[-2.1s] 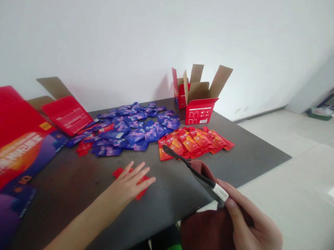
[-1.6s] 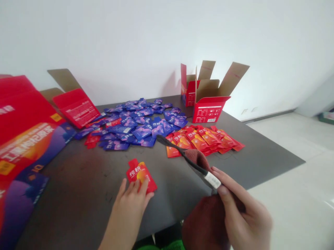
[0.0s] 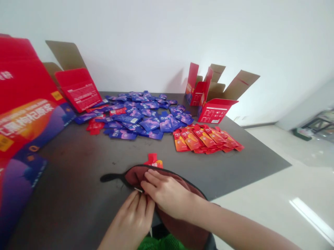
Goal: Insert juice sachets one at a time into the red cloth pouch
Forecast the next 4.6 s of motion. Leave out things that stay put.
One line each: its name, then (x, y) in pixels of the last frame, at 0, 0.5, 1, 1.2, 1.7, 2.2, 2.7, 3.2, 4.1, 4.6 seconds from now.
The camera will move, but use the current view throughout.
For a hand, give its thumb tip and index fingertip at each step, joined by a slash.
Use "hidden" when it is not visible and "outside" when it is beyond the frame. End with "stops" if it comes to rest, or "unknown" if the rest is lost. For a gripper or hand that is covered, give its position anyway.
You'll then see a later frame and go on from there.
reddish-brown cloth with black trim: (176, 212) (171, 194) (173, 203) (164, 182) (174, 208) (170, 192) (172, 201) (176, 216) (175, 209) (168, 184)
red and orange juice sachet: (154, 164) (148, 178) (147, 181) (147, 176) (148, 184) (149, 173) (148, 180) (155, 185) (154, 184) (148, 171)
left hand: (138, 211)/(149, 196) (140, 206)/(149, 194) (145, 210)/(151, 195) (142, 210)/(150, 196) (145, 209)/(151, 194) (141, 210)/(151, 198) (147, 207)/(153, 196) (142, 207)/(153, 196) (143, 204)/(153, 190) (145, 202)/(154, 190)
right hand: (148, 193)/(145, 187) (153, 153)/(148, 156) (147, 169)/(141, 171) (149, 151)/(144, 153) (147, 183)/(143, 181) (155, 151)/(145, 152) (147, 168)/(139, 169) (158, 179)/(147, 178) (157, 179)/(146, 178) (152, 150)/(145, 152)

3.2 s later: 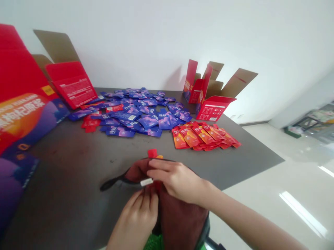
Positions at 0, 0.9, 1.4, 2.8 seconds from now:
reddish-brown cloth with black trim: (178, 212) (176, 205) (168, 181) (255, 217)
red and orange juice sachet: (156, 182) (155, 181) (149, 168) (197, 109)
left hand: (143, 204)/(153, 193) (144, 201)/(153, 188) (146, 199)/(154, 187) (189, 127)/(178, 127)
right hand: (159, 176)/(148, 175) (158, 176)/(147, 175) (152, 147)/(145, 150) (278, 220)/(282, 207)

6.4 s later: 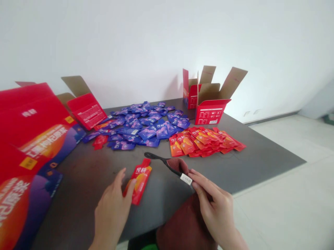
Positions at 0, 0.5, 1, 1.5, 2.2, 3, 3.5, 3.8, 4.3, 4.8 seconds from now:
reddish-brown cloth with black trim: (187, 212) (159, 220) (154, 209) (157, 222) (152, 203) (157, 191) (162, 213) (162, 192) (162, 220) (161, 192)
red and orange juice sachet: (138, 182) (134, 191) (129, 187) (137, 191) (138, 181) (138, 181) (141, 186) (139, 179) (147, 165) (142, 177)
left hand: (132, 181)/(127, 171) (127, 212)/(135, 199) (118, 222)/(136, 205) (128, 216)/(143, 201) (124, 214)/(143, 203) (128, 210)/(145, 203) (133, 209)/(148, 199) (133, 205)/(148, 202) (134, 205)/(149, 197) (134, 203)/(149, 200)
right hand: (196, 185)/(188, 176) (152, 180)/(141, 176) (132, 181)/(132, 181) (140, 192)/(136, 189) (142, 163)/(133, 165) (147, 153)/(143, 156) (141, 188)/(141, 187) (147, 158)/(142, 159) (145, 192)/(142, 189) (148, 156)/(144, 158)

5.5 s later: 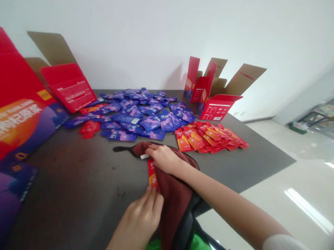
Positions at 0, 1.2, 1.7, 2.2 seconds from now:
reddish-brown cloth with black trim: (175, 191) (185, 218) (173, 191) (269, 222)
red and orange juice sachet: (152, 174) (157, 180) (153, 172) hidden
right hand: (153, 155)/(147, 156) (163, 174)/(154, 173) (152, 155)/(147, 156) (298, 215)/(304, 203)

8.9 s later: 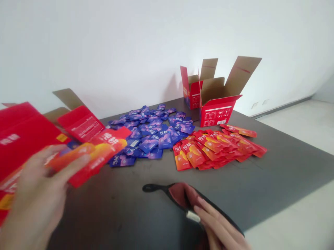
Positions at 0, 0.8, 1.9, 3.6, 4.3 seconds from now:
reddish-brown cloth with black trim: (188, 201) outside (164, 247) (168, 229) (173, 239)
red and orange juice sachet: (91, 154) (152, 212) (137, 220) (137, 217) (141, 215)
left hand: (92, 155)/(73, 142) (133, 242)/(142, 219) outside/(143, 248) outside/(147, 246) outside/(149, 238)
right hand: (207, 222)/(197, 208) (190, 210)/(178, 200) (142, 189)/(135, 189) (143, 189)/(138, 194) (145, 207)/(139, 206)

